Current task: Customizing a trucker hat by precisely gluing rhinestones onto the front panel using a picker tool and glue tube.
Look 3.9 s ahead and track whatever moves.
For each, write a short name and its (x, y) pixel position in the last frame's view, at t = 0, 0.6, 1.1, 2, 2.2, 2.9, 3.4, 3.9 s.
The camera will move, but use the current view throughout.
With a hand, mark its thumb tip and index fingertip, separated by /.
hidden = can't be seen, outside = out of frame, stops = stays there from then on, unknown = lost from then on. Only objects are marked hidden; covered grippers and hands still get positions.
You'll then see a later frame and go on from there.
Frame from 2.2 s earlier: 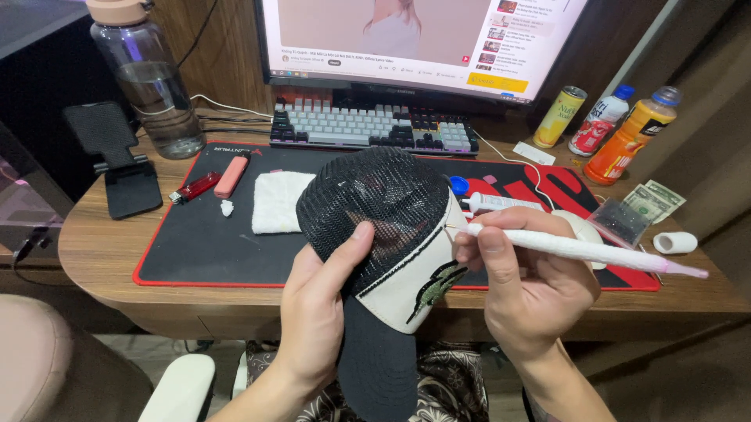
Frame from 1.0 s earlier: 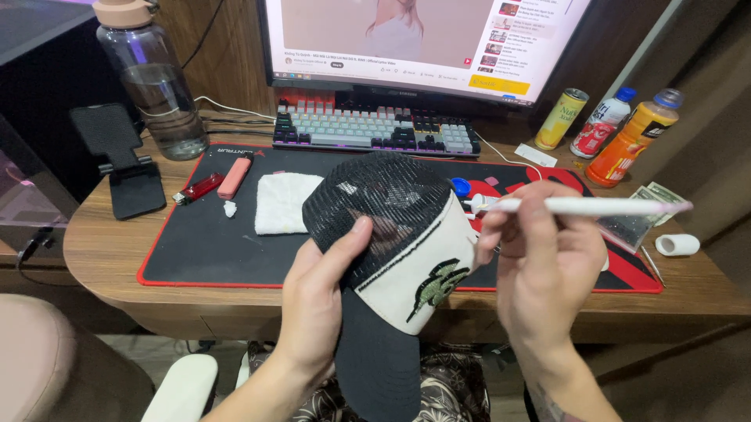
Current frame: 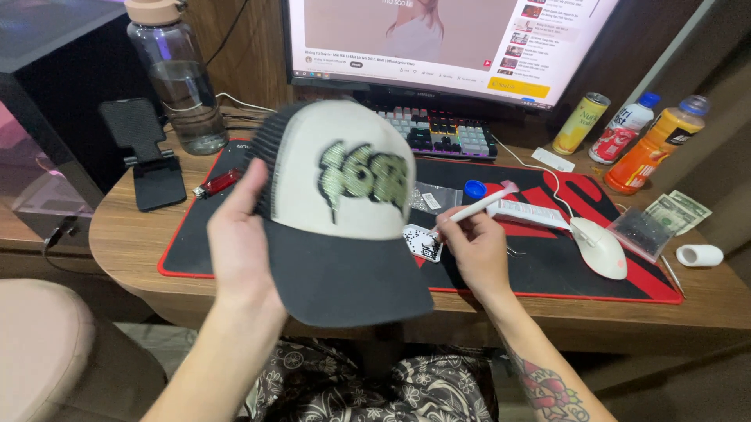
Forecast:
black and white trucker hat: (338, 211) (304, 204) (308, 206) (310, 209) (314, 209) (416, 270) stops
white rhinestone picker pen: (475, 207) (453, 212) (445, 205) (442, 209) (451, 207) (639, 230) (634, 227) (628, 227)
left hand: (270, 160)/(307, 160) (231, 137)/(263, 133) (239, 142)/(268, 136) (242, 146)/(270, 139) (248, 144)/(277, 138) (386, 226)/(407, 206) (395, 232)/(419, 213) (393, 232)/(416, 215)
right hand: (440, 218)/(439, 219) (422, 229)/(422, 231) (418, 222)/(417, 227) (415, 228)/(416, 232) (423, 221)/(423, 222) (551, 215)/(547, 218) (543, 212)/(538, 219) (536, 212)/(530, 217)

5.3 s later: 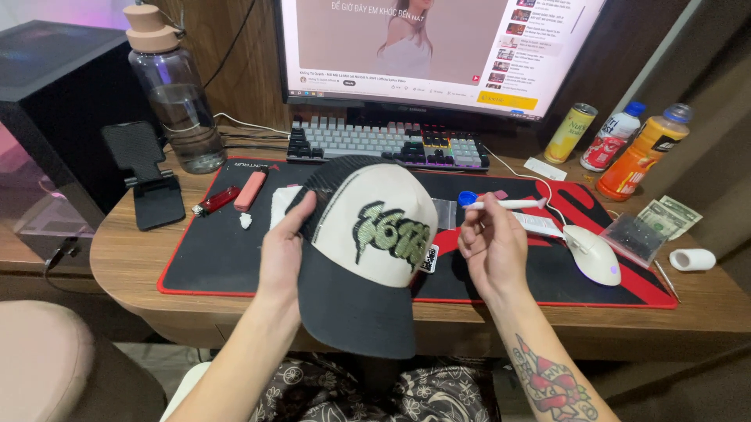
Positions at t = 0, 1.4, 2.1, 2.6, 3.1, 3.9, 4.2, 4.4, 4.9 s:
black and white trucker hat: (364, 252) (314, 222) (353, 245) (360, 255) (328, 241) (318, 228) (381, 217) (396, 213) (424, 182)
white rhinestone picker pen: (505, 204) (446, 210) hidden hidden (461, 202) (444, 244) hidden hidden hidden
left hand: (318, 193)/(335, 189) (250, 162)/(276, 151) (286, 183)/(301, 165) (303, 192)/(321, 173) (282, 181)/(290, 179) (265, 192)/(273, 193) (297, 191)/(312, 185) (323, 186)/(358, 178) (382, 229)/(395, 192)
right hand: (489, 196)/(477, 203) (418, 224)/(420, 226) (434, 226)/(434, 226) (437, 223)/(438, 228) (439, 216)/(441, 232) (460, 258)/(469, 250) (448, 210)/(413, 230) (464, 199)/(424, 204) (484, 196)/(446, 189)

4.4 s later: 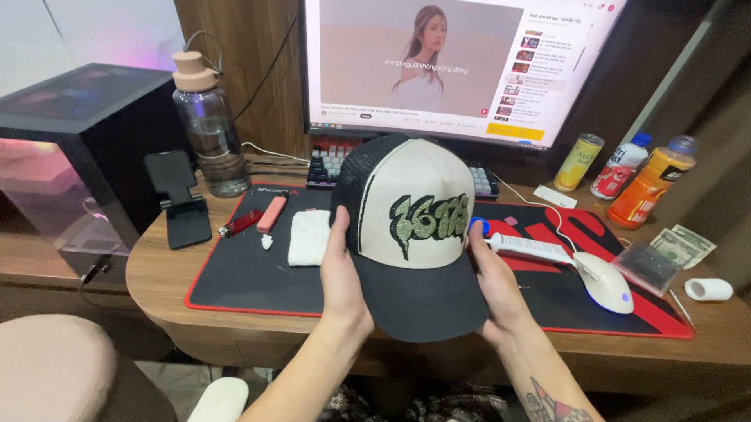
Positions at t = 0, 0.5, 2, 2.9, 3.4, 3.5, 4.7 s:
black and white trucker hat: (411, 234) (437, 206) (393, 235) (367, 229) (350, 227) (350, 228) (239, 190)
B-7000 glue tube: (529, 249) (529, 249) (529, 249) (529, 249) (529, 249) (516, 242) (412, 200)
left hand: (344, 209)/(376, 202) (398, 249)/(411, 215) (337, 200)/(389, 185) (310, 194)/(346, 180) (295, 186)/(334, 172) (298, 183)/(336, 176) (156, 163)/(205, 136)
right hand: (476, 222)/(438, 227) (494, 220)/(458, 213) (435, 244)/(403, 254) (463, 239)/(457, 240) (510, 252)/(513, 248) (517, 250)/(512, 227) (422, 216)/(409, 197)

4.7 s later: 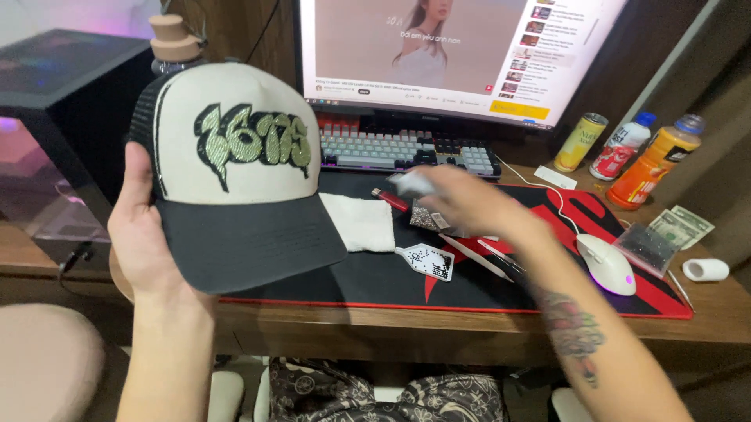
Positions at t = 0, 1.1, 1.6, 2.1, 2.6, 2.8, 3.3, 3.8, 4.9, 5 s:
black and white trucker hat: (235, 176) (263, 182) (260, 180) (251, 180) (251, 181) (253, 182) (253, 183) (263, 184) (289, 195) (297, 198)
B-7000 glue tube: (420, 185) (540, 210) (565, 151) (441, 202) (397, 222) (404, 214) (421, 201) (397, 225) hidden hidden
left hand: (136, 146)/(194, 114) (175, 148)/(218, 125) (174, 146)/(221, 123) (159, 149)/(212, 126) (158, 148)/(205, 124) (159, 150)/(206, 125) (162, 150)/(207, 129) (174, 150)/(224, 129) (202, 153)/(254, 132) (212, 156)/(263, 138)
right hand: (428, 202)/(413, 182) (527, 223)/(513, 199) (555, 162)/(557, 130) (422, 219)/(383, 211) (396, 231)/(397, 219) (399, 228)/(388, 218) (414, 207)/(394, 211) (439, 223)/(414, 196) (496, 272)/(467, 205) (503, 253)/(498, 214)

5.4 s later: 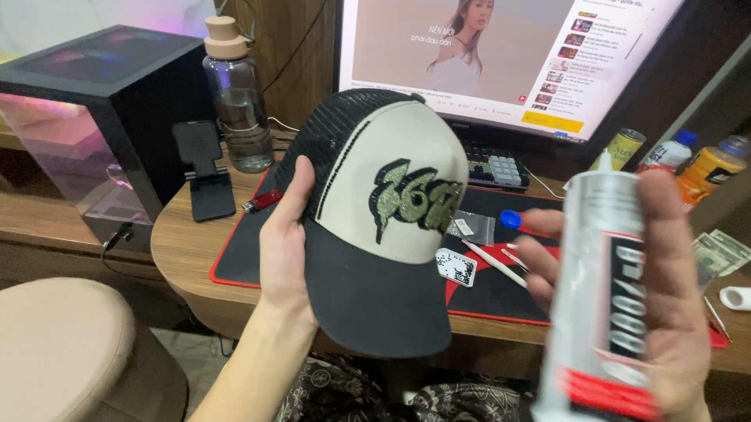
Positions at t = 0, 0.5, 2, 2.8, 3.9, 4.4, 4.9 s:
black and white trucker hat: (373, 220) (444, 270) (461, 291) stops
B-7000 glue tube: (601, 293) (731, 346) outside (738, 358) stops
left hand: (308, 162)/(376, 146) (375, 202)/(446, 195) (425, 321)/(439, 304) (432, 330)/(438, 302) (432, 325)/(442, 304) (427, 297)/(462, 304) (428, 305)/(454, 305)
right hand: (638, 282)/(648, 179) (714, 375)/(706, 290) (654, 330)/(629, 292) (649, 334)/(627, 294) (648, 323)/(626, 287) stops

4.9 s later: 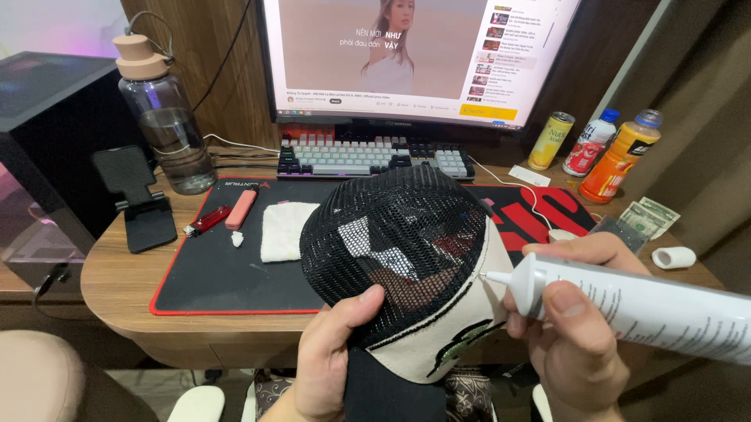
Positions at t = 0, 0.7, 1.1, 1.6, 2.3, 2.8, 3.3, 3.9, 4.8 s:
left hand: (373, 303)/(398, 299) (372, 306)/(396, 300) (378, 323)/(385, 299) (369, 299)/(400, 301) (376, 323)/(386, 302) (369, 296)/(405, 298) stops
right hand: (556, 287)/(543, 259) (553, 281)/(542, 256) (551, 286)/(541, 262) (556, 280)/(541, 257) (558, 274)/(551, 259) (558, 270)/(550, 261) (558, 277)/(541, 258) (551, 293)/(538, 268) (557, 277)/(545, 256)

